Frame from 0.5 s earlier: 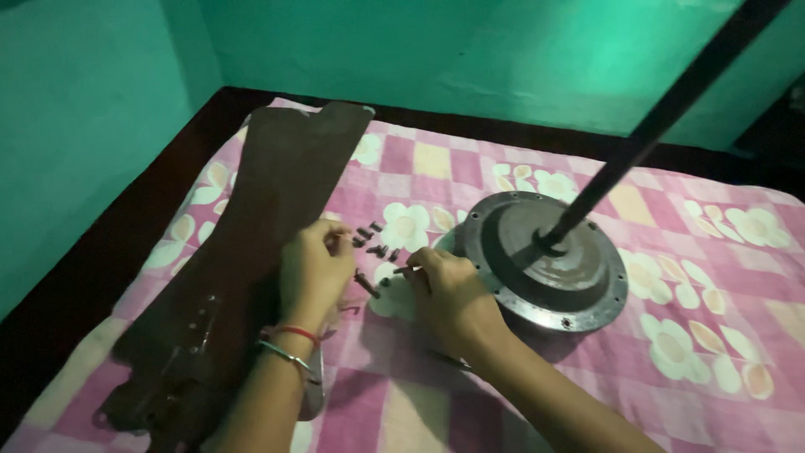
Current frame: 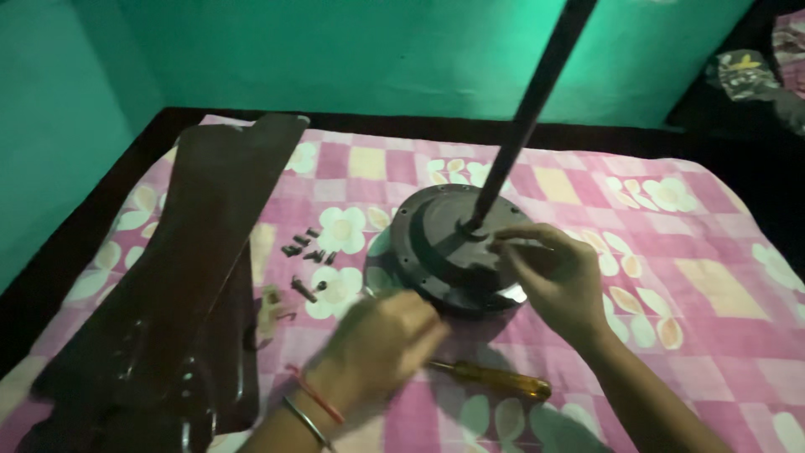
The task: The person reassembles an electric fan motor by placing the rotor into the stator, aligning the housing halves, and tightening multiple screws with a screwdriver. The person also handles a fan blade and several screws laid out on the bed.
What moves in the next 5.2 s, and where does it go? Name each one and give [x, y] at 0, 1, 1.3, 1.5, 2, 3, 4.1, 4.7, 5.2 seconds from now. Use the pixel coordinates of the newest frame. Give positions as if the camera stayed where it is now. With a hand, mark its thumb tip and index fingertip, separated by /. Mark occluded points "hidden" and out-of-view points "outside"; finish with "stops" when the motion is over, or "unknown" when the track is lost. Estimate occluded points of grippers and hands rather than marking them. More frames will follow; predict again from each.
yellow-handled screwdriver: [481, 374] [408, 251] [407, 251] [409, 250] [506, 139] [566, 177] [578, 183] [579, 182] [573, 190]
small dark screw: [493, 245] [493, 291] [490, 293] [492, 296] [495, 299] hidden hidden hidden hidden
left hand: [437, 331]/[431, 323] [408, 273]/[389, 222] [409, 270]/[388, 219] [411, 268]/[390, 216] [510, 157]/[462, 48] [573, 186]/[575, 91] [571, 193]/[604, 99] [581, 197]/[597, 97] [580, 201]/[588, 106]
right hand: [503, 251]/[499, 235] [503, 296]/[496, 278] [501, 300]/[495, 283] [503, 301]/[496, 285] [503, 307]/[501, 288] [499, 304]/[498, 286] [503, 309]/[501, 289] stops

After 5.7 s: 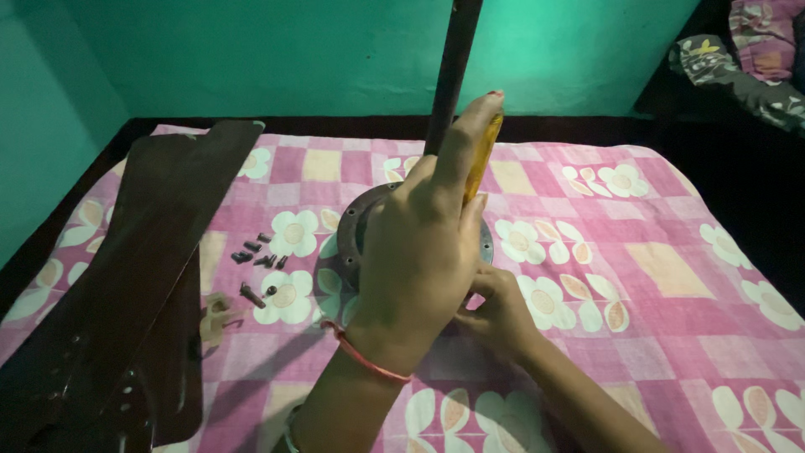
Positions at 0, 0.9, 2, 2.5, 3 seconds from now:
yellow-handled screwdriver: [474, 182] [458, 174] [464, 179] stops
left hand: [483, 194]/[486, 99] [469, 178]/[460, 82] [473, 184]/[468, 92] stops

